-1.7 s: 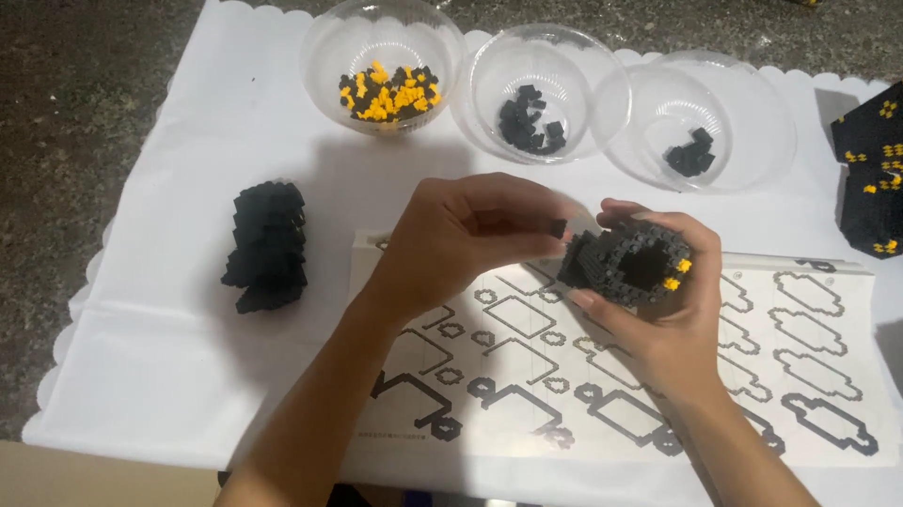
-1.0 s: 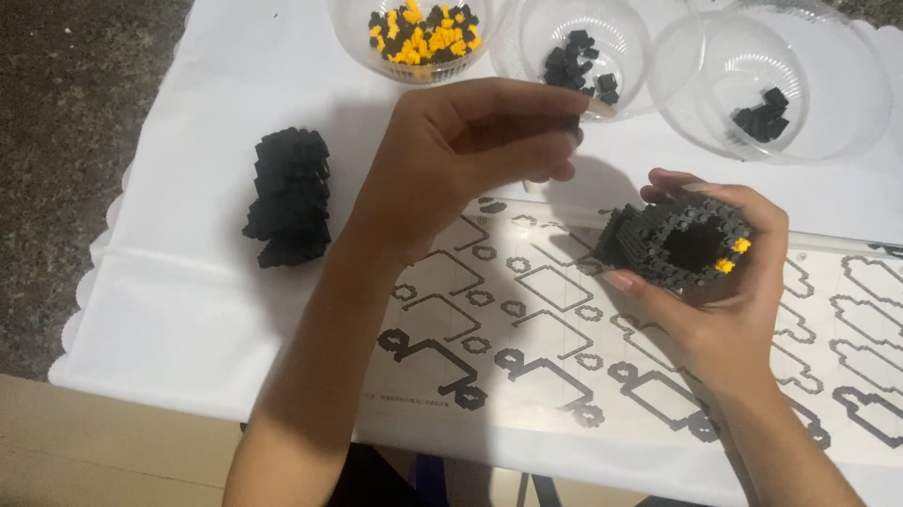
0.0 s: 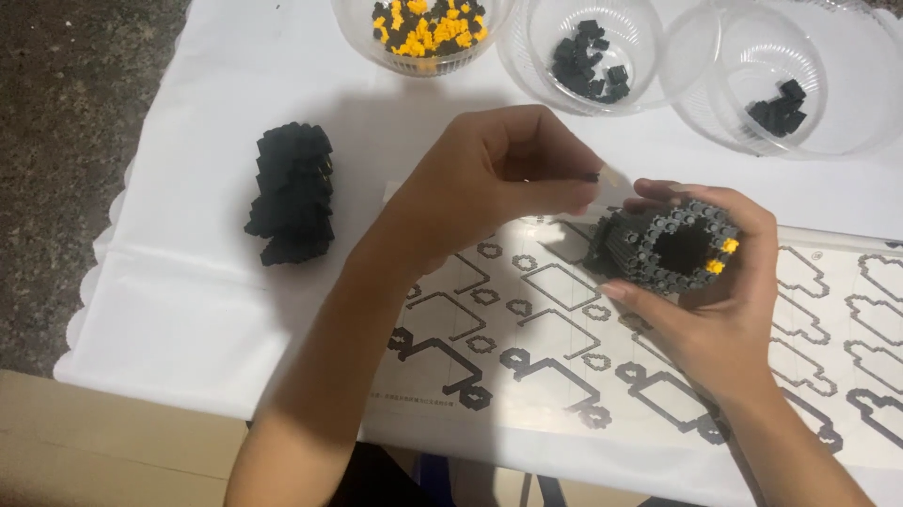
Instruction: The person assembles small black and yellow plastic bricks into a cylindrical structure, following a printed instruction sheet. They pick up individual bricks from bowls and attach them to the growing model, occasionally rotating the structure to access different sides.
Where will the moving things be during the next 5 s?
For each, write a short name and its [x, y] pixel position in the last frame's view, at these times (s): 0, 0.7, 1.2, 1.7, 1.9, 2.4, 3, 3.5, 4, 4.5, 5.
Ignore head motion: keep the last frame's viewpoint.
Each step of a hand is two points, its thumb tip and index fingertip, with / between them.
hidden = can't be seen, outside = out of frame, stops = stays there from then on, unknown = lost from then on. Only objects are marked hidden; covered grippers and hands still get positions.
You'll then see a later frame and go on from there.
left hand: [593, 201]/[590, 176] [631, 222]/[634, 202] [637, 220]/[633, 204] [635, 220]/[634, 205] [634, 225]/[637, 208] [629, 225]/[635, 200] [608, 227]/[627, 185] [612, 229]/[623, 181] [610, 231]/[622, 191] [606, 236]/[622, 195] [527, 146]/[544, 105]
right hand: [600, 291]/[688, 194] [605, 286]/[695, 191] [605, 286]/[687, 190] [602, 285]/[682, 193] [602, 285]/[682, 193] [601, 285]/[680, 189] [597, 287]/[674, 177] [598, 286]/[674, 174] [597, 291]/[676, 171] [595, 298]/[673, 174] [603, 294]/[678, 180]

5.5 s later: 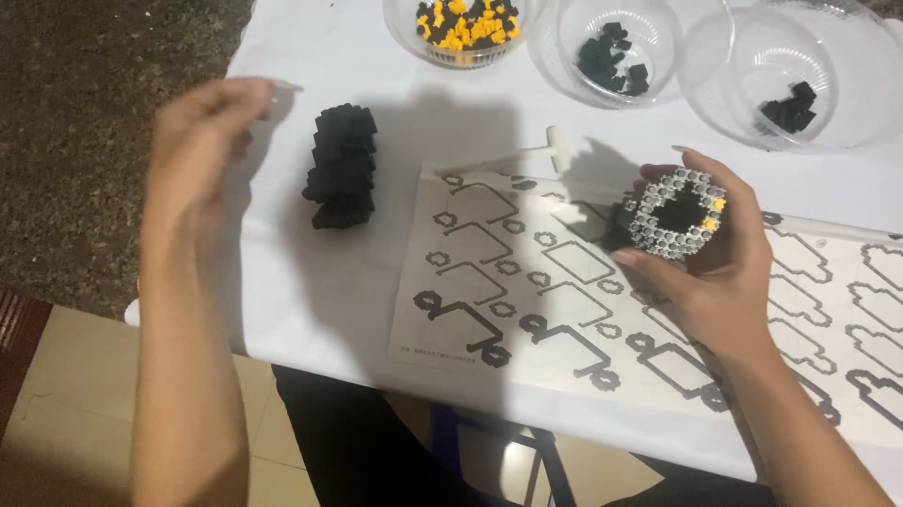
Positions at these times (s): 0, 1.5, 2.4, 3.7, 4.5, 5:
hollow black brick cylinder with yellow studs: [672, 215] [665, 214] [664, 213] [664, 211] [675, 205] [694, 201]
black brick column with yellow studs: [341, 166] [344, 152] [346, 147] [350, 156] stops
left hand: [269, 98]/[280, 90] [380, 168]/[330, 90] [394, 174]/[337, 93] [556, 267]/[575, 254] [625, 110]/[646, 99] [667, 153]/[692, 101]
right hand: [616, 255]/[687, 158] [613, 255]/[681, 158] [613, 255]/[679, 158] [613, 253]/[680, 156] [619, 252]/[689, 152] [637, 240]/[715, 146]

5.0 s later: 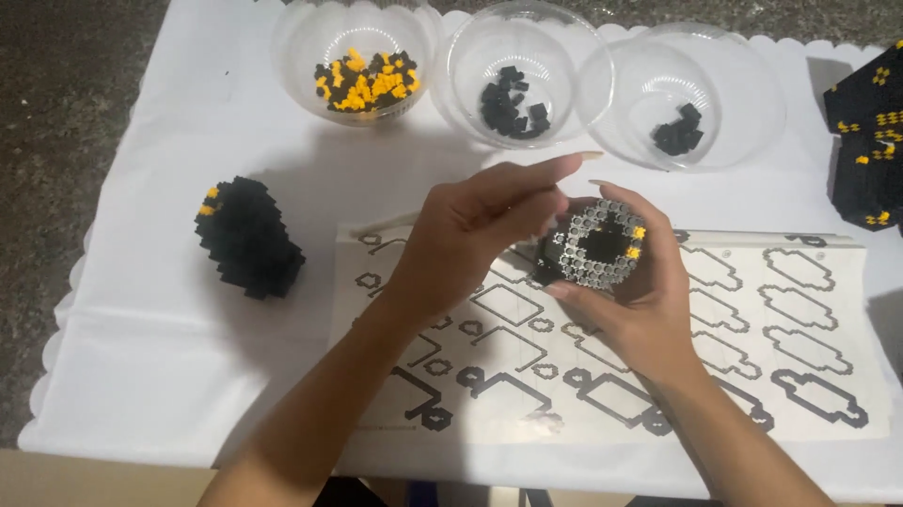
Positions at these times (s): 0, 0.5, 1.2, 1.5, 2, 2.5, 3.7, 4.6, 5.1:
left hand: [552, 210]/[568, 157] [561, 231]/[568, 205] [556, 227]/[562, 204] [558, 230]/[561, 208] [554, 231]/[555, 205] [554, 235]/[553, 204] [553, 237]/[554, 205] [553, 241]/[547, 208] [558, 242]/[544, 213]

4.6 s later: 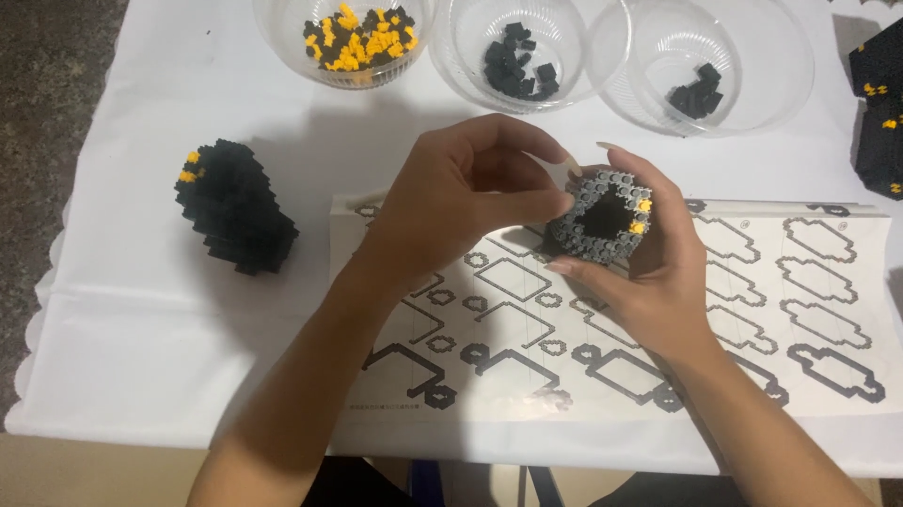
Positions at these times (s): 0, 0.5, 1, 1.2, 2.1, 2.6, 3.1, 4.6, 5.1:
hollow black brick cylinder with yellow studs: [601, 218] [606, 219] [610, 211] [613, 210] [618, 207] [619, 205] [611, 211] [630, 202] [627, 212]
left hand: [566, 206]/[560, 169] [571, 206]/[557, 175] [572, 196]/[563, 167] [573, 193]/[563, 160] [568, 177]/[564, 162] [581, 182]/[577, 163] [571, 178]/[571, 136] [581, 217]/[603, 139] [609, 257]/[623, 129]
right hand: [552, 267]/[614, 152] [555, 271]/[620, 153] [558, 260]/[621, 144] [559, 259]/[623, 144] [565, 258]/[636, 130] [566, 255]/[639, 129] [596, 244]/[634, 135] [579, 246]/[674, 142] [599, 247]/[638, 152]

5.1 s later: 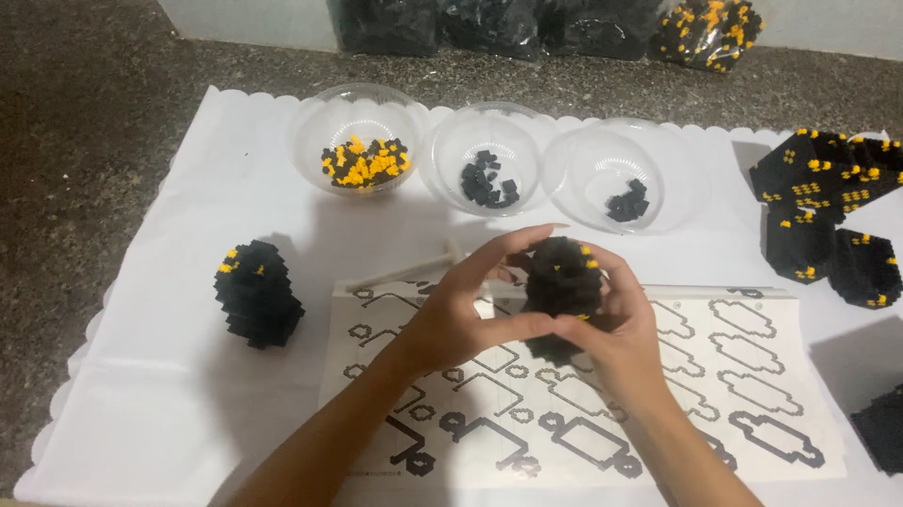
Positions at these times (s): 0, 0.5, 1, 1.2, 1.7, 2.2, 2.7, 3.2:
hollow black brick cylinder with yellow studs: [563, 296] [559, 328] [553, 335] [578, 310] [595, 280] [617, 259] [581, 243] [562, 228]
left hand: [549, 331]/[549, 238] [533, 291]/[540, 267] [533, 293]/[548, 272] [527, 286]/[527, 254] [478, 234]/[476, 215] [478, 230]/[472, 213] [472, 229]/[470, 210] [468, 243]/[478, 197]
right hand: [547, 324]/[574, 250] [584, 305]/[542, 286] [574, 316]/[549, 289] [571, 302]/[571, 246] [577, 272]/[618, 227] [589, 258]/[655, 214] [548, 265]/[618, 193] [537, 235]/[595, 172]

